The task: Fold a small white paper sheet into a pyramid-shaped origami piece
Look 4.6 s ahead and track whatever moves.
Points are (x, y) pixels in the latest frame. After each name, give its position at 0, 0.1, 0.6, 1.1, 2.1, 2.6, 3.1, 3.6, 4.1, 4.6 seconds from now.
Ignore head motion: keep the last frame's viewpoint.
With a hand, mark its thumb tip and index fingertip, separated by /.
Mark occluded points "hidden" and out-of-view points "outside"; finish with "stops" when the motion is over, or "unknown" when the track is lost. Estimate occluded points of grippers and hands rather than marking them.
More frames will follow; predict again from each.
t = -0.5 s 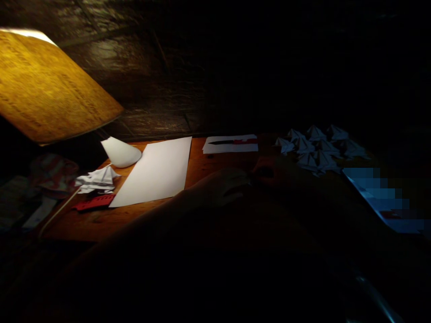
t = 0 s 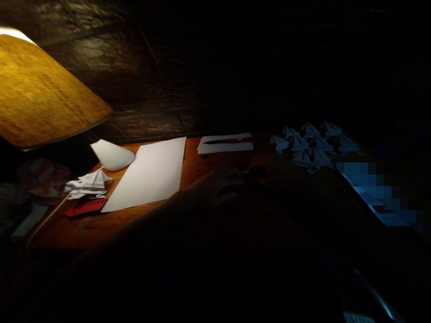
right hand: (251, 182)/(248, 177) (251, 182)/(248, 177) (252, 178)/(247, 177) (249, 172)/(251, 174) (250, 171)/(251, 172) (251, 171)/(253, 173) (252, 172)/(255, 175) (251, 173)/(257, 176) (251, 171)/(256, 176) (250, 175)/(252, 175)

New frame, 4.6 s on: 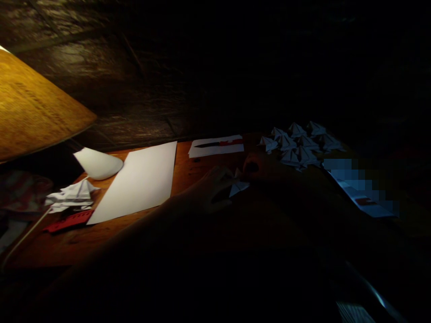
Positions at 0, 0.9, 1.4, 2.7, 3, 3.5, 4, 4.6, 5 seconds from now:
left hand: (230, 203)/(245, 181) (228, 201)/(246, 183) (227, 201)/(241, 186) (227, 201)/(239, 189) (227, 200)/(239, 189) (227, 202)/(239, 185) (228, 201)/(238, 184) (229, 201)/(237, 189) (228, 201)/(236, 187)
right hand: (242, 176)/(243, 176) (244, 175)/(243, 176) (243, 176)/(243, 176) (242, 175)/(241, 174) (243, 172)/(241, 171) (241, 180)/(238, 177) (244, 180)/(241, 178) (243, 181)/(235, 177) (244, 185)/(241, 185)

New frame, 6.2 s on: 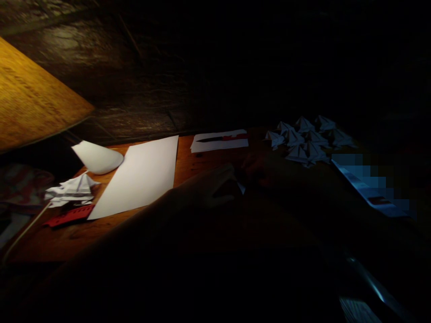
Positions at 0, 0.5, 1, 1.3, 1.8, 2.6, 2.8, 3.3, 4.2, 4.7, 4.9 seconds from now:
small folded white paper: (241, 184) (241, 184) (241, 183) (242, 182) (241, 183) (241, 183) (241, 184) (241, 186) (234, 174) (230, 163) (236, 164)
left hand: (231, 198)/(241, 182) (232, 199)/(240, 183) (231, 198)/(242, 184) (232, 197)/(242, 185) (231, 198)/(241, 182) (232, 198)/(241, 182) (232, 198)/(239, 183) (232, 197)/(237, 186) (231, 179)/(234, 170) (229, 169)/(220, 164) (215, 160)/(213, 161)
right hand: (257, 179)/(252, 187) (256, 178)/(253, 187) (256, 182)/(249, 189) (261, 168)/(246, 174) (264, 181)/(249, 188) (265, 182)/(252, 190) (265, 181)/(252, 189) (256, 180)/(245, 183) (243, 168)/(239, 169) (240, 166)/(234, 163) (243, 164)/(236, 160)

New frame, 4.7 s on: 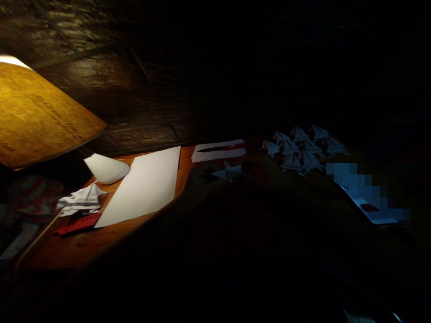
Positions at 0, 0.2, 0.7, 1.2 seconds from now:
small folded white paper: (228, 172) (234, 173) (245, 189) (245, 191)
left hand: (227, 178)/(219, 174) (214, 170)/(212, 170) (231, 203)/(245, 195) (231, 204)/(243, 195)
right hand: (237, 175)/(232, 172) (241, 172)/(233, 169) (244, 172)/(236, 171) (245, 182)/(240, 183)

